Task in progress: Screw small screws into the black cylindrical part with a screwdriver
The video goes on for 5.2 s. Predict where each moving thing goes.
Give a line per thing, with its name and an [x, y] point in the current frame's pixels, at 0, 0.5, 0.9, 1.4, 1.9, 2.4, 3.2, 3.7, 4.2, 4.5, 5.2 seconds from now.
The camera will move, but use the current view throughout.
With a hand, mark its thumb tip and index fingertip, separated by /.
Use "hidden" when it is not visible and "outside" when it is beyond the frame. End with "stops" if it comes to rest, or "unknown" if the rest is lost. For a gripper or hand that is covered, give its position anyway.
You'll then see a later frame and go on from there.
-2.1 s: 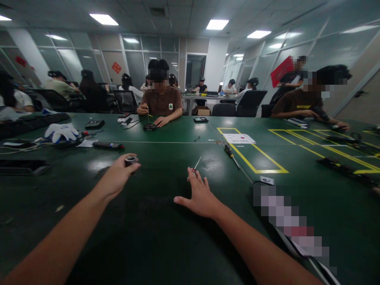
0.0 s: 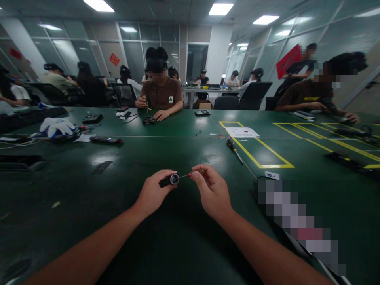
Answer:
right hand: [194, 173]/[192, 171] [207, 161]/[201, 165] [195, 172]/[191, 172] [195, 172]/[192, 172] [194, 174]/[191, 174] [195, 173]/[191, 171] [193, 174]/[189, 174] [195, 173]/[191, 173] [195, 174]/[191, 172] [192, 176]/[188, 173] [193, 173]/[192, 174]

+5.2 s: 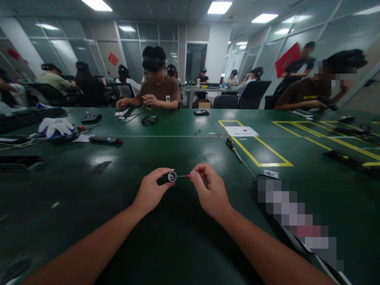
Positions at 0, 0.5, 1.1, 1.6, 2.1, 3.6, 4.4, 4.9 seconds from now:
small red-handled screwdriver: [190, 176] [195, 170] [192, 171] [190, 176] [196, 169] [192, 170] [192, 170] [189, 175]
right hand: [192, 172]/[191, 173] [203, 159]/[197, 166] [198, 164]/[193, 166] [193, 170]/[187, 172] [206, 158]/[200, 165] [199, 162]/[194, 165] [199, 164]/[194, 165] [193, 170]/[187, 175]

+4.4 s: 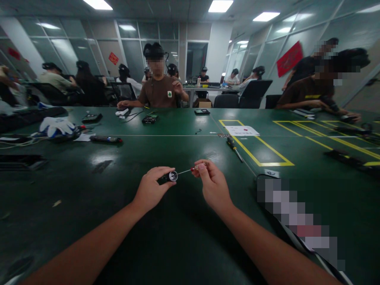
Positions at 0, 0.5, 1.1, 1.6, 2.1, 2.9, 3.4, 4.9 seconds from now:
right hand: [200, 163]/[195, 165] [194, 169]/[188, 174] [207, 156]/[202, 165] [202, 161]/[197, 164] [197, 166]/[190, 173] [204, 159]/[199, 163] [203, 161]/[198, 164] [207, 158]/[200, 163]

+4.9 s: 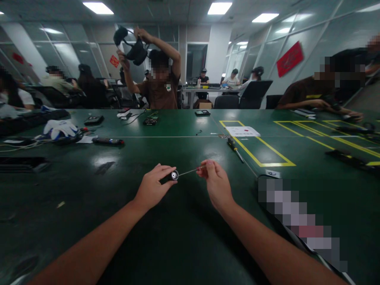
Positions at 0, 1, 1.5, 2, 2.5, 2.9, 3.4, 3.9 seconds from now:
small red-handled screwdriver: [197, 169] [192, 174] [194, 173] [193, 175] [193, 174] [192, 174] [195, 172] [197, 170]
small round black and silver insert: hidden [176, 179] [176, 178] [176, 179] [175, 178] [176, 179] [182, 187] [182, 187]
right hand: [208, 159]/[201, 164] [193, 170]/[190, 172] [194, 170]/[192, 172] [194, 172]/[191, 174] [193, 172]/[191, 174] [192, 173]/[189, 174] [194, 170]/[192, 171] [196, 168]/[194, 169]

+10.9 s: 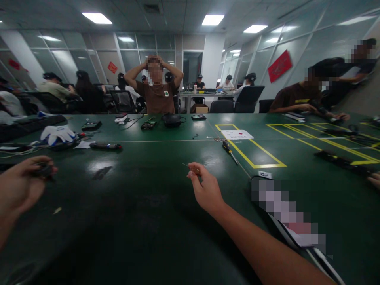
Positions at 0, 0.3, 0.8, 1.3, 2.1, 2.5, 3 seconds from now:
small red-handled screwdriver: [194, 169] [192, 175] [197, 176] [193, 177] [186, 184] [189, 179] [187, 182]
black cylindrical part with silver rim: [45, 171] [135, 165] [174, 183] stops
left hand: [56, 160]/[59, 160] [142, 168]/[141, 159] [177, 188]/[177, 174] stops
right hand: [191, 173]/[187, 166] [185, 175]/[190, 181] [191, 175]/[192, 178] [193, 174]/[192, 173] [188, 183]/[182, 185] [192, 177]/[188, 175] [189, 180]/[186, 179]

